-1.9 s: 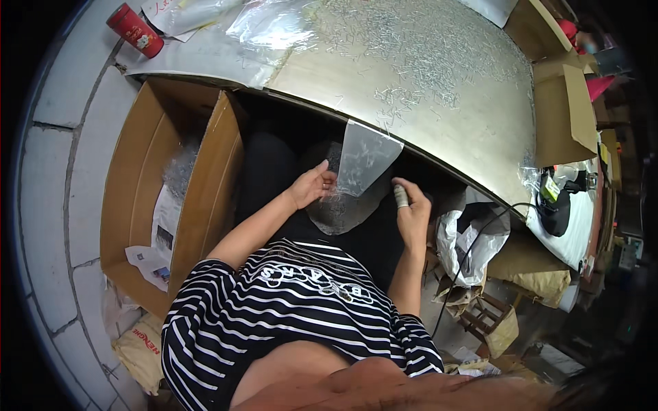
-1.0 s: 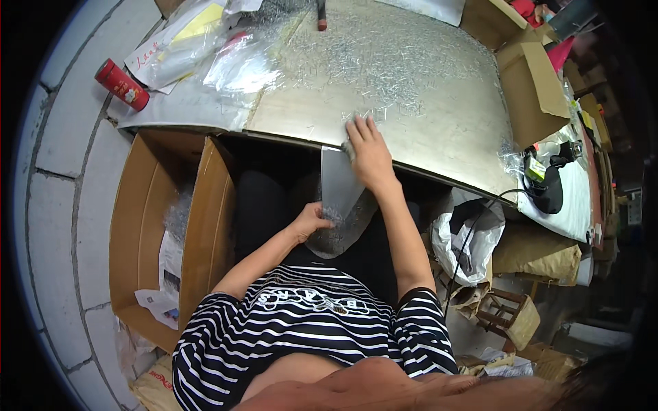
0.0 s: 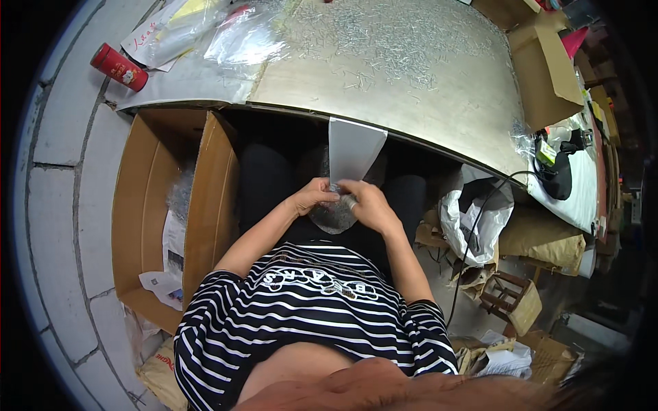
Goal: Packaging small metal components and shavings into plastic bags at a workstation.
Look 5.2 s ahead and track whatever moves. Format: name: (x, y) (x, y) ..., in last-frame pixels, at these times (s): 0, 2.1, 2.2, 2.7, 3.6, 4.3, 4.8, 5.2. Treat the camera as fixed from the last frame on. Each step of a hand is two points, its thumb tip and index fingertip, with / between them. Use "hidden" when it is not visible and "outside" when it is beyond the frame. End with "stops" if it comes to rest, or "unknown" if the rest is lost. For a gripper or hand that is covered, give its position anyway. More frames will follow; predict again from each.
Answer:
small clear plastic bag: (340, 201) (324, 174) (324, 172) (323, 174) (371, 178) (511, 124) (522, 138) (522, 138)
small clear plastic bag: hidden hidden hidden hidden hidden hidden (299, 67) (313, 75)
left hand: (340, 192)/(345, 188) (322, 164)/(327, 160) (321, 162)/(326, 158) (314, 162)/(321, 158) (291, 121)/(297, 125) (296, 128)/(297, 128) (303, 109)/(298, 85) (308, 112)/(306, 95)
right hand: (352, 199)/(342, 184) (340, 153)/(336, 150) (342, 154)/(337, 151) (329, 161)/(326, 155) (390, 166)/(391, 161) (495, 116)/(498, 101) (395, 92)/(385, 73) (336, 78)/(343, 65)

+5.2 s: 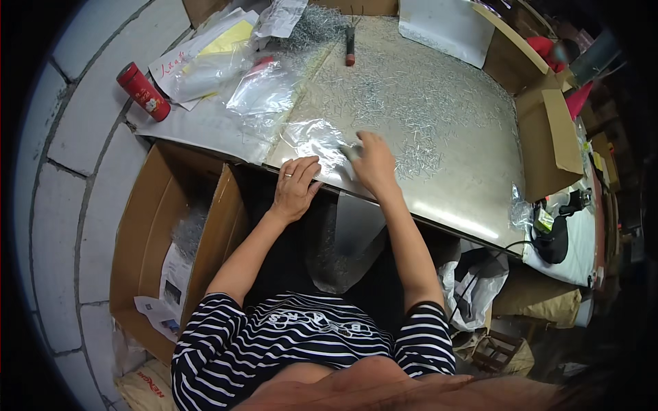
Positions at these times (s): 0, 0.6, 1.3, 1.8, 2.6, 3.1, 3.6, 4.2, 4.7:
small clear plastic bag: (329, 147) (344, 156) (322, 179) (308, 180) (280, 200) (224, 229) (228, 259) (226, 271) (303, 274)
clear plastic scrap: (303, 140) (313, 148) (293, 166) (276, 169) (110, 327) (166, 385) hidden hidden hidden
left hand: (320, 183)/(320, 166) (315, 144)/(308, 125) (293, 131)/(302, 123) (276, 154)/(275, 164) (108, 335)/(104, 328) (181, 390)/(176, 389) (214, 369)/(218, 364) (164, 358)/(168, 356) (297, 255)/(300, 255)
right hand: (350, 152)/(358, 138) (359, 141)/(359, 139) (328, 159)/(324, 160) (333, 159)/(327, 160) (277, 183)/(271, 184) (217, 221)/(215, 223) (218, 245)/(217, 246) (224, 250)/(222, 251) (311, 262)/(311, 247)

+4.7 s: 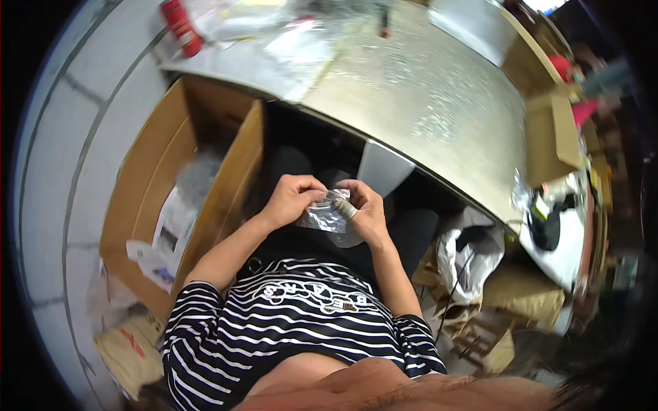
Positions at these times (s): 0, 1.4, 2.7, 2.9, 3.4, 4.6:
small clear plastic bag: (325, 213) (361, 204) (357, 216) (361, 214) (360, 214) (520, 183)
left hand: (321, 193)/(324, 194) (358, 177)/(367, 189) (355, 219)/(360, 210) (356, 222)/(361, 213) (349, 225)/(360, 213) (349, 171)/(353, 171)
right hand: (335, 201)/(337, 187) (410, 139)/(413, 120) (388, 121)/(386, 108) (400, 127)/(402, 114) (404, 201)/(400, 186) (519, 189)/(527, 184)

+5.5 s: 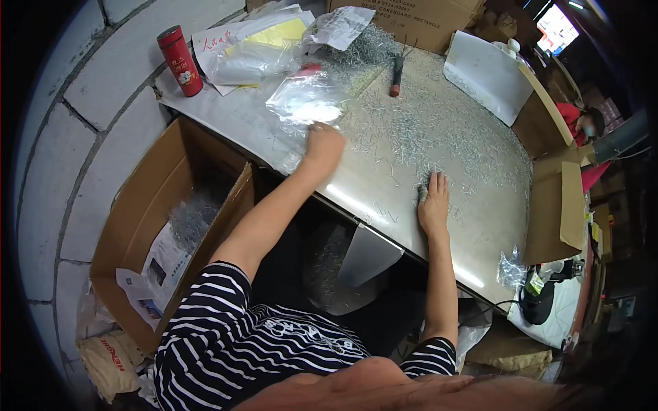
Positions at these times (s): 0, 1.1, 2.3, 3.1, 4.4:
small clear plastic bag: (311, 119) (364, 252) (350, 279) (345, 290) (340, 289)
left hand: (328, 144)/(323, 133) (353, 230)/(351, 236) (341, 257)/(354, 268) (344, 293)/(351, 284) (346, 270)/(351, 280)
right hand: (426, 192)/(435, 172) (374, 252)/(379, 237) (392, 252)/(397, 228) (364, 284)/(361, 270) (359, 290)/(361, 276)

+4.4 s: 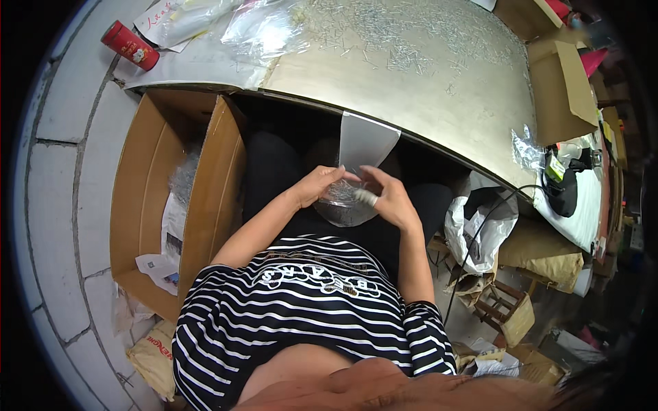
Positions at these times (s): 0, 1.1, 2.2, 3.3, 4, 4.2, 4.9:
small clear plastic bag: (344, 192) (426, 147) (526, 153) stops
small clear plastic bag: hidden hidden (288, 52) (339, 201) (331, 215) (355, 184) (347, 179)
left hand: (345, 170)/(355, 182) (322, 164)/(333, 164) (316, 93)/(302, 68) (337, 175)/(334, 172) (325, 207)/(321, 202) (341, 181)/(341, 170) (323, 148)/(343, 175)
right hand: (363, 188)/(362, 172) (432, 135)/(433, 140) (388, 62)/(393, 45) (348, 184)/(351, 177) (350, 217)/(344, 210) (390, 178)/(388, 169) (395, 146)/(396, 125)

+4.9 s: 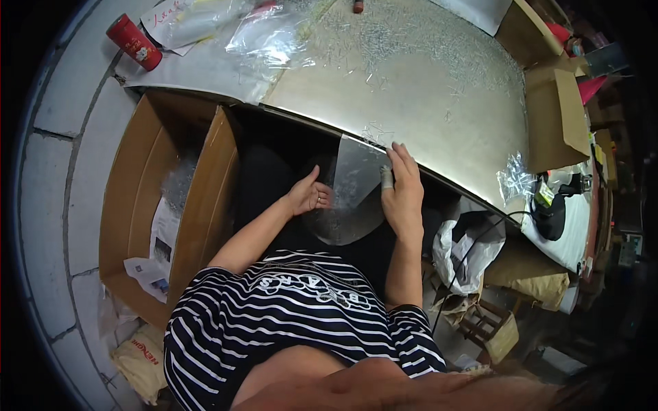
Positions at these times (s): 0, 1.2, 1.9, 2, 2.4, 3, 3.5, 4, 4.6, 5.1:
small clear plastic bag: (340, 200) (477, 177) (514, 182) stops
small clear plastic bag: hidden hidden hidden hidden (290, 56) (313, 117) (328, 232) (346, 193) (347, 199) (345, 208)
left hand: (319, 168)/(336, 196) (327, 176)/(342, 181) (299, 106)/(303, 89) (307, 101)/(311, 88) (302, 85)/(307, 71) (317, 111)/(315, 114) (334, 215)/(333, 212) (340, 185)/(337, 173) (338, 174)/(350, 186) (333, 178)/(356, 195)
right hand: (391, 174)/(393, 152) (478, 178)/(478, 175) (480, 72)/(487, 70) (468, 72)/(476, 65) (432, 88)/(444, 76) (408, 115)/(423, 97) (347, 225)/(344, 220) (415, 140)/(413, 124) (388, 124)/(395, 103) (386, 202)/(383, 187)

